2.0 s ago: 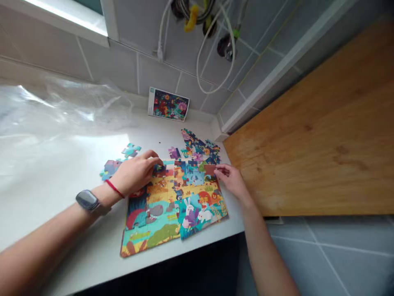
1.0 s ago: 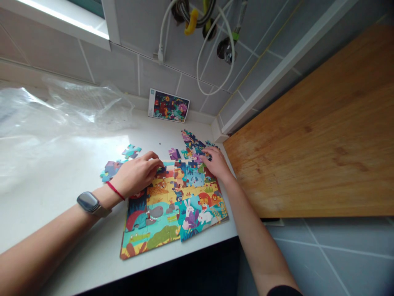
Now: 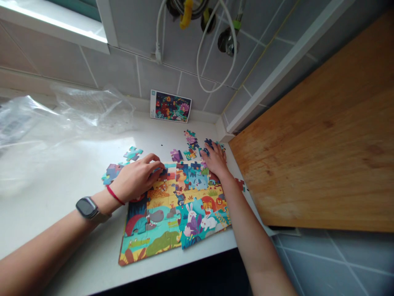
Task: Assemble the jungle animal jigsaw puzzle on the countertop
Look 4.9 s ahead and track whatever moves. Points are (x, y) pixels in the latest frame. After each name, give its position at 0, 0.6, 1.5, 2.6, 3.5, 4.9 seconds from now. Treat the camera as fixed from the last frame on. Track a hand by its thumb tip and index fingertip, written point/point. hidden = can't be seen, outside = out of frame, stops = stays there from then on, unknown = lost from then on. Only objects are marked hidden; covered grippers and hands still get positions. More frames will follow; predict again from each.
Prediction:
left hand: (161, 170)/(162, 170) (122, 153)/(118, 147) (121, 182)/(120, 161) (177, 170)/(178, 158) (216, 145)/(213, 141) (142, 173)/(147, 171)
right hand: (202, 151)/(205, 145) (202, 152)/(205, 144) (202, 151)/(205, 144) (233, 144)/(232, 143) (243, 145)/(239, 143) (216, 149)/(219, 146)

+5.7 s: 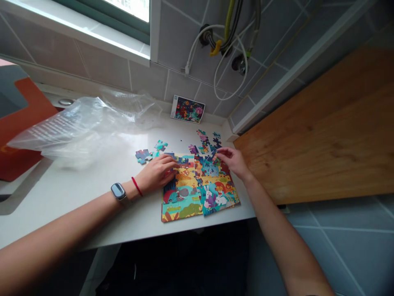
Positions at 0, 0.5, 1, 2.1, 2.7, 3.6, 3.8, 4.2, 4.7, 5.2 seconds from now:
dark blue patterned puzzle piece: (214, 154) (199, 173) (199, 180) stops
left hand: (176, 172)/(181, 171) (178, 174)/(180, 175) (178, 175)/(180, 176) (167, 162)/(172, 160) (168, 160)/(172, 159) (167, 156)/(170, 167) (166, 159)/(171, 170) (160, 152)/(165, 168) (172, 166)/(173, 179) (175, 171)/(177, 184)
right hand: (216, 154)/(217, 151) (200, 172)/(198, 173) (208, 181)/(204, 180) (224, 208)/(217, 202) (225, 208)/(218, 202) (225, 208)/(218, 202) (225, 208)/(218, 202) (224, 208)/(218, 203) (231, 180)/(225, 180) (223, 147)/(220, 146)

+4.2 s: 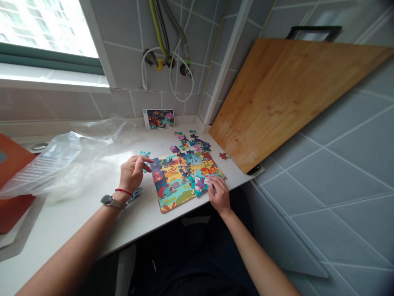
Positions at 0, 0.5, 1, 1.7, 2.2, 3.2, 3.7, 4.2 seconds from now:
light blue leaf-patterned corner puzzle piece: (193, 132) (193, 132) (193, 132) (193, 131) (181, 172) (166, 203) stops
left hand: (141, 157)/(151, 169) (154, 163)/(161, 176) (158, 168)/(166, 178) (158, 163)/(162, 174) (160, 172)/(160, 163) (163, 186)/(159, 163) (164, 186)/(160, 163) (160, 170)/(158, 161)
right hand: (211, 184)/(205, 183) (209, 161)/(206, 163) (199, 139)/(197, 139) (189, 133)/(192, 130) (180, 172)/(183, 167) (169, 199)/(166, 200) (172, 195)/(168, 195) (170, 207)/(170, 204)

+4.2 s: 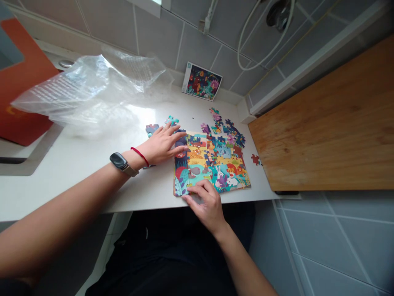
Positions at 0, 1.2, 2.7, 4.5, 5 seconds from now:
left hand: (187, 148)/(186, 135) (172, 142)/(183, 134) (180, 146)/(191, 142) (191, 154)/(192, 149) (191, 153)/(192, 150)
right hand: (186, 194)/(186, 190) (184, 196)/(183, 191) (212, 149)/(216, 140) (235, 157)/(239, 147) (241, 151)/(240, 146)

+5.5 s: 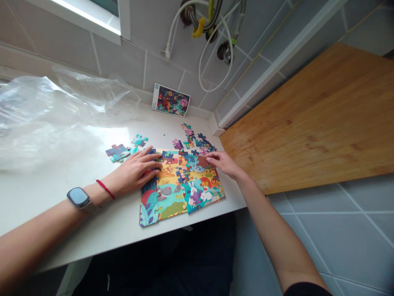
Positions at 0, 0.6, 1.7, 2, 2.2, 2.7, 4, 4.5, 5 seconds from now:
reddish-brown puzzle piece: (204, 161) (165, 169) (170, 167) stops
left hand: (158, 172)/(162, 169) (159, 172)/(165, 162) (162, 173)/(166, 168) (162, 174)/(167, 166) (163, 174)/(168, 167) (170, 180)/(161, 168) (161, 169)/(168, 150) (167, 173)/(169, 155) (163, 162)/(164, 162)
right hand: (205, 159)/(203, 159) (169, 166)/(169, 166) (178, 150)/(170, 145) (186, 153)/(181, 147) (181, 161)/(176, 154) (186, 173)/(180, 163) (182, 178)/(180, 169) (185, 168)/(181, 163) (185, 167)/(180, 165)

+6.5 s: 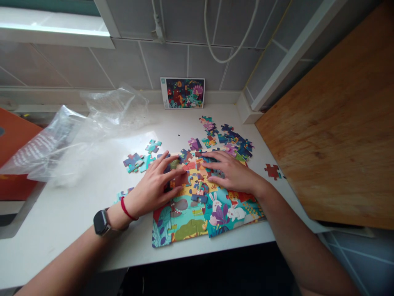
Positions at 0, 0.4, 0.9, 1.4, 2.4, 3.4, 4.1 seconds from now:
reddish-brown puzzle piece: (181, 178) (183, 178) (183, 178) (190, 176) (211, 148) (199, 165) (195, 170)
navy and teal puzzle piece: (185, 155) (184, 156) (184, 156) (184, 156) (184, 156) (190, 153) (193, 154)
left hand: (181, 186)/(186, 173) (178, 186)/(175, 175) (181, 185)/(177, 173) (181, 181)/(181, 177) (180, 179)/(184, 178) (191, 152)/(186, 151) (196, 153)/(187, 150)
right hand: (208, 177)/(199, 167) (208, 177)/(199, 165) (200, 177)/(193, 166) (198, 176)/(188, 171) (218, 150)/(216, 145) (205, 165)/(205, 162) (199, 173)/(205, 170)

